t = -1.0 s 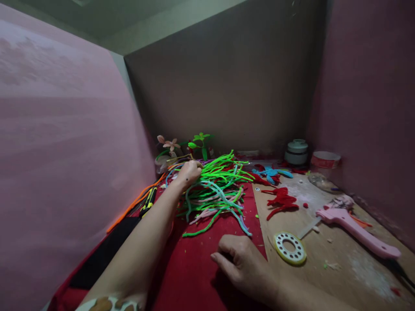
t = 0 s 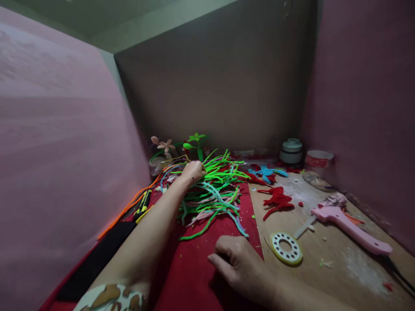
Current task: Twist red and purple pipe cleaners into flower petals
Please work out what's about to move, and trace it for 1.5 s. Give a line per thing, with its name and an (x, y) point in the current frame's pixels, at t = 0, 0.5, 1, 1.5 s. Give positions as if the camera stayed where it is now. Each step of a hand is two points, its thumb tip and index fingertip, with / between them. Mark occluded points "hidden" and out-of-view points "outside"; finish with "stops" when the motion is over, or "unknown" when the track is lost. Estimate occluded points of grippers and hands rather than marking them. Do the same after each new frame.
green pipe cleaner: (206, 160) (193, 124) (228, 204) (239, 206)
left hand: (205, 173)/(205, 173) (182, 138)/(185, 138) (216, 204)/(217, 209) (229, 221)/(229, 221)
right hand: (212, 257)/(224, 265) (213, 251)/(225, 262) (226, 235)/(220, 224) (234, 218)/(227, 213)

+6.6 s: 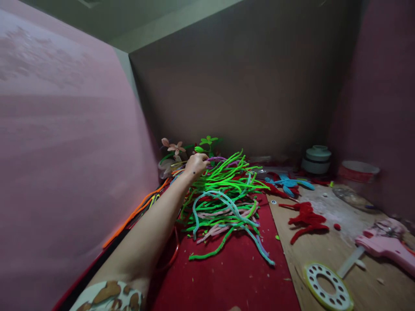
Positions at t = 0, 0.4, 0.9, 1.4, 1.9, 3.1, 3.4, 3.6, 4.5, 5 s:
purple pipe cleaner: (217, 159) (217, 145) (204, 122) (263, 175) (284, 218) (294, 233) (280, 237) (270, 243) (271, 236) (260, 240)
purple pipe cleaner: (218, 160) (218, 147) (205, 140) (233, 177) (272, 215) (273, 223) (248, 208) (232, 209) (222, 230) (248, 264)
left hand: (210, 163)/(209, 162) (203, 146)/(206, 145) (186, 146)/(188, 146) (238, 211)/(238, 213) (276, 270)/(282, 271) (232, 236)/(234, 236) (220, 218)/(221, 225) (205, 214)/(206, 218) (239, 240)/(244, 238) (258, 242)/(255, 243)

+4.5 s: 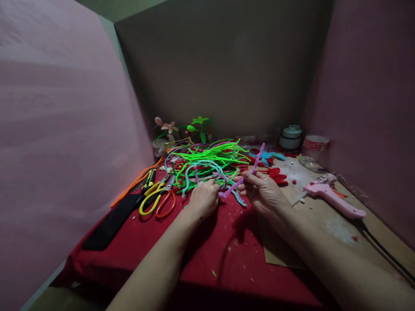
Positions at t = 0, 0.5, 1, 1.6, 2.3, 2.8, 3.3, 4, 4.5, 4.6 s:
purple pipe cleaner: (241, 181) (233, 184) (230, 184) (231, 184) (231, 184) (233, 183) (232, 187) (228, 194) (229, 190) (232, 185)
purple pipe cleaner: (209, 187) (217, 201) stops
scissors with yellow and orange handles: (163, 193) (163, 193) (163, 193) (163, 193) (163, 193) (163, 193) (163, 193) (164, 190) (196, 220) (204, 221)
left hand: (221, 193)/(225, 193) (232, 184)/(231, 187) (228, 182)/(226, 189) (225, 186)/(228, 183) (230, 190)/(233, 189) (230, 193)/(234, 191) (228, 190)/(231, 191) (165, 200)/(162, 195) (198, 234)/(203, 211) (198, 232)/(204, 208)
right hand: (242, 174)/(244, 177) (237, 179)/(239, 182) (232, 184)/(232, 189) (234, 182)/(234, 188) (235, 183)/(234, 188) (235, 184)/(236, 190) (233, 186)/(235, 190) (234, 187)/(237, 190) (234, 185)/(235, 189) (234, 184)/(234, 187)

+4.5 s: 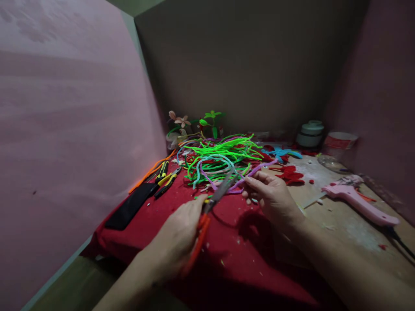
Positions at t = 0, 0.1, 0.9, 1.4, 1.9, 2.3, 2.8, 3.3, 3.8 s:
scissors with yellow and orange handles: (206, 210) (214, 211) (220, 205) (220, 205) (211, 192) (221, 177) (214, 174) (232, 184) (226, 197)
left hand: (207, 224)/(213, 203) (207, 222)/(214, 200) (211, 215)/(215, 192) (208, 214)/(216, 193) (208, 204)/(210, 178) (236, 192)/(228, 172) (231, 184)/(226, 176) (237, 196)/(234, 174) (220, 211)/(227, 185)
right hand: (245, 179)/(246, 183) (246, 177)/(246, 181) (245, 184)/(243, 186) (244, 184)/(243, 187) (244, 180)/(246, 185) (240, 188)/(241, 188) (239, 188)/(242, 189) (237, 191)/(242, 194) (244, 183)/(246, 185)

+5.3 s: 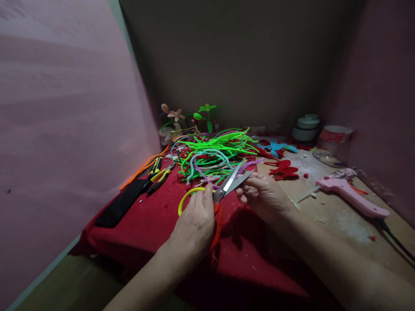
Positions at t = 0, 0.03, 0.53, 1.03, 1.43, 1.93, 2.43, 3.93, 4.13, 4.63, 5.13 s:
purple pipe cleaner: (236, 175) (236, 175) (237, 175) (235, 177) (232, 181) (229, 183) (233, 177) (234, 176) (235, 175) (234, 176) (232, 178)
scissors with yellow and orange handles: (215, 199) (215, 199) (216, 198) (198, 191) (191, 177) (192, 179) (196, 179) (211, 197) (210, 197) (211, 197) (187, 179)
left hand: (206, 207)/(212, 185) (206, 206)/(211, 185) (205, 207)/(212, 186) (206, 201)/(205, 184) (217, 176)/(207, 170) (220, 180)/(206, 167) (211, 183)/(205, 173) (200, 206)/(208, 185) (200, 205)/(208, 185) (200, 205)/(208, 186) (212, 179)/(206, 180)

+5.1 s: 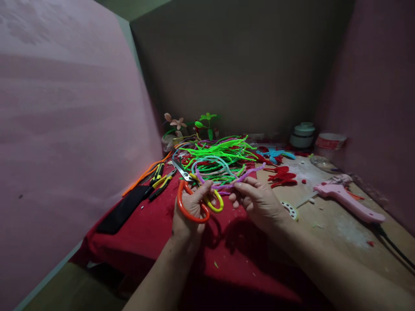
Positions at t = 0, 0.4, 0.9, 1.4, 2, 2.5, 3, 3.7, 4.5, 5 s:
purple pipe cleaner: (232, 183) (234, 179) (212, 184) (213, 183) (220, 188) (223, 200) (229, 195) (231, 186) (229, 183) (233, 181)
scissors with yellow and orange handles: (191, 185) (190, 184) (161, 188) (146, 191) (172, 193) (177, 197) (163, 185) (168, 187) stops
left hand: (213, 184)/(208, 186) (209, 184)/(202, 178) (185, 184)/(177, 180) (173, 184)/(161, 179) (199, 191)/(189, 182) (203, 199)/(191, 187) (170, 187)/(165, 186) (221, 187)/(226, 183) (211, 179)/(215, 180) (236, 177)/(239, 179)
right hand: (236, 183)/(236, 185) (247, 170)/(246, 173) (258, 167)/(254, 164) (259, 168)/(254, 163) (235, 183)/(231, 187) (239, 187)/(233, 179) (241, 179)/(236, 176) (240, 179)/(235, 176) (246, 171)/(246, 170) (248, 170)/(244, 169)

